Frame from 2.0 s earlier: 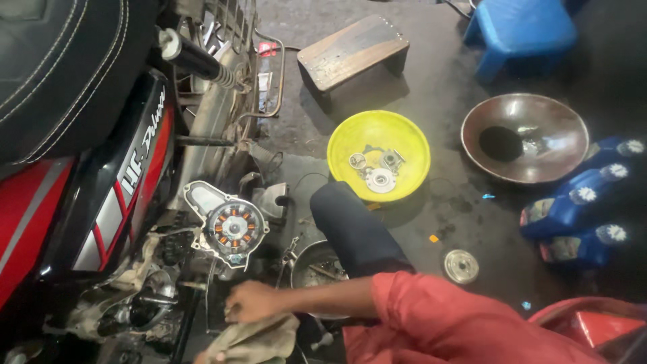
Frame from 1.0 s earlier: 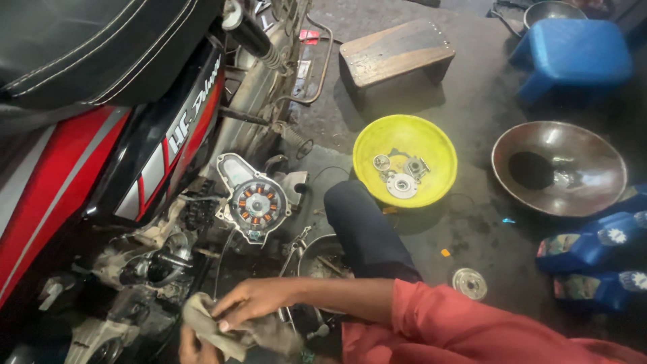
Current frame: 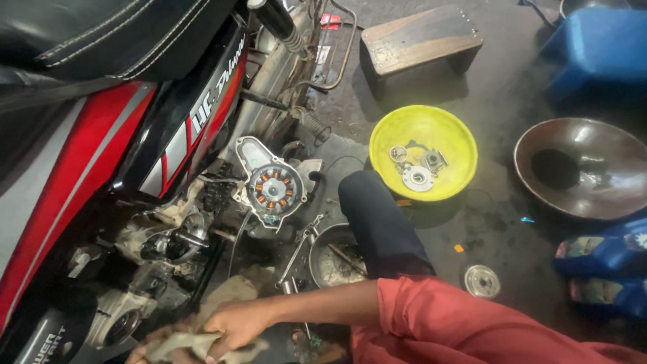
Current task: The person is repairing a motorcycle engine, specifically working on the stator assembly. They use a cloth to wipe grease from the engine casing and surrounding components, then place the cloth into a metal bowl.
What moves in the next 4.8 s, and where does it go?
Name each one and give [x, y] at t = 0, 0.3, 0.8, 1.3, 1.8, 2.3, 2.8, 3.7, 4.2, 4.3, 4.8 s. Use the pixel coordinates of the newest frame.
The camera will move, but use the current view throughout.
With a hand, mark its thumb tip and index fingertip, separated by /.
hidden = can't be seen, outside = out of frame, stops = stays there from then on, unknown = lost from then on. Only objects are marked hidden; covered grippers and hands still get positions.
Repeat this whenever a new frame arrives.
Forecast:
beige cloth rag: [202, 339] [219, 337] [209, 297] [244, 280] [238, 307] [245, 290] [228, 289] [222, 292] [224, 286] stops
left hand: [161, 314]/[140, 308] [163, 317]/[144, 309] [243, 298]/[239, 278] [200, 304]/[191, 288] [254, 291]/[247, 275] [252, 304]/[253, 299] [235, 295]/[219, 295] [230, 298]/[204, 296] [234, 291]/[208, 290] stops
right hand: [213, 363]/[215, 350] [207, 352]/[206, 350] [202, 329]/[177, 298] [249, 288]/[214, 234] [239, 307]/[225, 259] [217, 269]/[222, 242] [185, 257]/[192, 255] [173, 261]/[215, 222] [181, 255]/[218, 212] [181, 254]/[219, 211] [182, 247]/[216, 207]

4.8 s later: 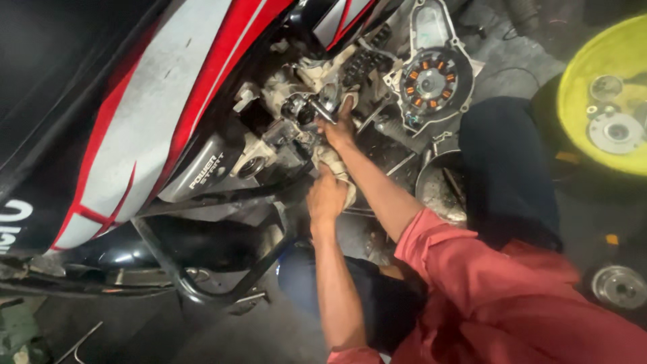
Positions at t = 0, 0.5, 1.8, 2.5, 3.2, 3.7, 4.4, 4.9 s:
beige cloth rag: [333, 166] [334, 171] [417, 206] [525, 171] [490, 185] [473, 192] [469, 196] [467, 193]
left hand: [341, 178]/[321, 163] [341, 183]/[324, 171] [411, 183]/[413, 162] [488, 178]/[515, 152] [462, 187]/[486, 168] [445, 197]/[462, 174] [445, 198]/[459, 181] [442, 196]/[456, 179]
right hand: [310, 115]/[352, 83] [312, 116]/[345, 80] [422, 197]/[423, 184] [570, 188]/[545, 185] [569, 175]/[543, 169] [567, 169]/[543, 162] [566, 173]/[545, 167] [567, 173]/[546, 166]

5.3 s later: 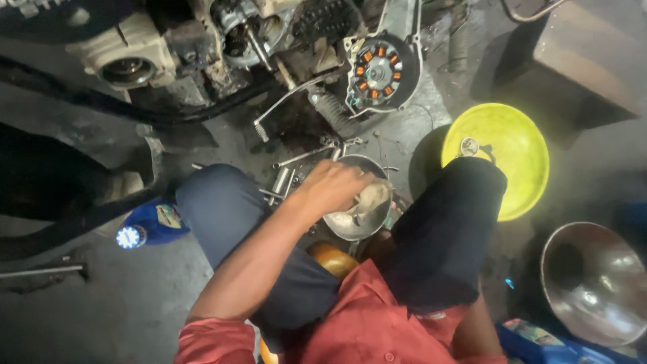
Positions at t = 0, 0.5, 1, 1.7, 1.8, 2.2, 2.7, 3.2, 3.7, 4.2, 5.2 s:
beige cloth rag: [371, 197] [370, 201] [373, 204] [370, 201] [372, 199] [371, 199] [364, 203] [363, 204] [360, 204] [361, 202] [281, 168]
left hand: [348, 192]/[365, 180] [351, 195]/[367, 183] [354, 199]/[369, 188] [351, 194]/[367, 184] [352, 194]/[368, 183] [350, 194]/[365, 183] [347, 197]/[359, 186] [341, 198]/[357, 186] [338, 198]/[354, 185] [342, 195]/[356, 184] [285, 167]/[287, 136]
right hand: [446, 200]/[432, 191] [446, 200]/[433, 191] [449, 200]/[437, 191] [447, 203]/[436, 195] [447, 204]/[436, 195] [447, 202]/[437, 194] [452, 195]/[442, 187] [454, 196]/[445, 187] [451, 194]/[444, 186] [446, 195]/[439, 187] [467, 205]/[473, 203]

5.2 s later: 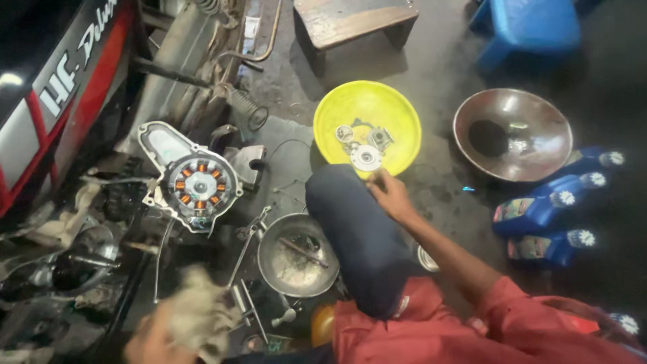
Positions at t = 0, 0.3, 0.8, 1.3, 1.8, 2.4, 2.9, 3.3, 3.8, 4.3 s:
beige cloth rag: [200, 313] [230, 271] [320, 331] [281, 342] [222, 237] [189, 232] [169, 260] [182, 251] [184, 238] [193, 243]
left hand: [202, 310]/[182, 286] [204, 279]/[206, 279] outside/[409, 305] [384, 309]/[346, 256] [225, 234]/[200, 219] [222, 237]/[168, 205] [193, 254]/[166, 233] [181, 249]/[173, 230] [186, 242]/[177, 218] [177, 240]/[167, 216]
right hand: [363, 185]/[367, 178] [293, 265]/[273, 239] [338, 334]/[317, 332] [266, 318]/[251, 307] [232, 265]/[222, 259] [216, 248]/[191, 232] [235, 272]/[205, 274] [232, 274]/[189, 262] [217, 255]/[166, 228] [226, 253]/[178, 244]

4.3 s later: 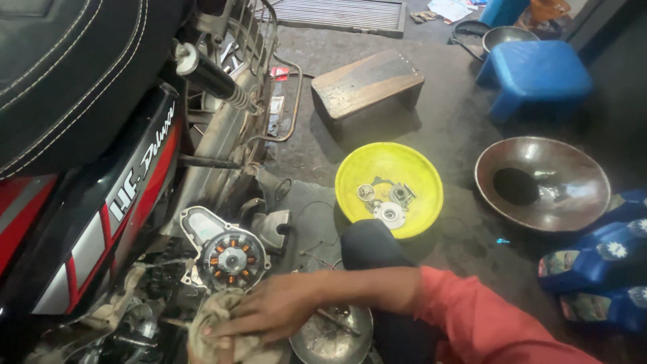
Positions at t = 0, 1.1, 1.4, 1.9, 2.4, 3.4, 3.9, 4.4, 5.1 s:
beige cloth rag: [227, 329] [201, 341] [202, 339] [203, 342] [204, 343] [211, 341] stops
left hand: [212, 324]/[204, 298] [195, 336]/[189, 310] [196, 339]/[189, 313] [198, 342]/[190, 316] [199, 343]/[189, 318] [207, 336]/[196, 314] [208, 334]/[196, 312] [213, 337]/[199, 315] [217, 349]/[202, 324]
right hand: [259, 341]/[215, 336] [377, 306]/[368, 296] [379, 299]/[370, 289] [379, 307]/[369, 298] [374, 313]/[365, 303] [372, 312]/[365, 302] [379, 311]/[371, 301] [379, 317]/[372, 307] [377, 318]/[370, 308]

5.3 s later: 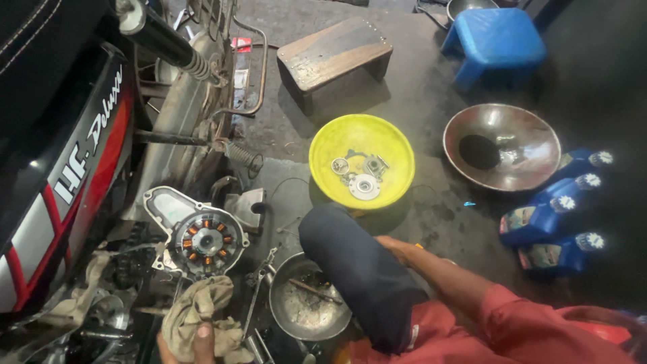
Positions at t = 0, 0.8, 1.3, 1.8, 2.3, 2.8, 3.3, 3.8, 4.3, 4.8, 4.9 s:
beige cloth rag: [202, 317] [203, 316] [202, 309] [219, 301] [222, 308] [225, 298] [231, 296] [219, 320] [220, 307] [238, 309] [238, 310]
left hand: [198, 316]/[179, 294] [196, 321]/[175, 293] [182, 323]/[178, 284] [231, 313]/[205, 289] [233, 313]/[214, 296] [249, 319]/[194, 291] [247, 319]/[201, 287] [217, 320]/[206, 305] [204, 317]/[198, 302] [240, 321]/[236, 311] [239, 322]/[235, 314]
right hand: [357, 274]/[350, 267] [357, 275]/[350, 265] [282, 261]/[257, 232] [255, 327]/[246, 313] [254, 311]/[251, 309] [248, 307]/[248, 309] [240, 305]/[239, 308] [263, 335]/[230, 321] [256, 331]/[212, 297] [259, 317]/[214, 298] [256, 317]/[213, 299]

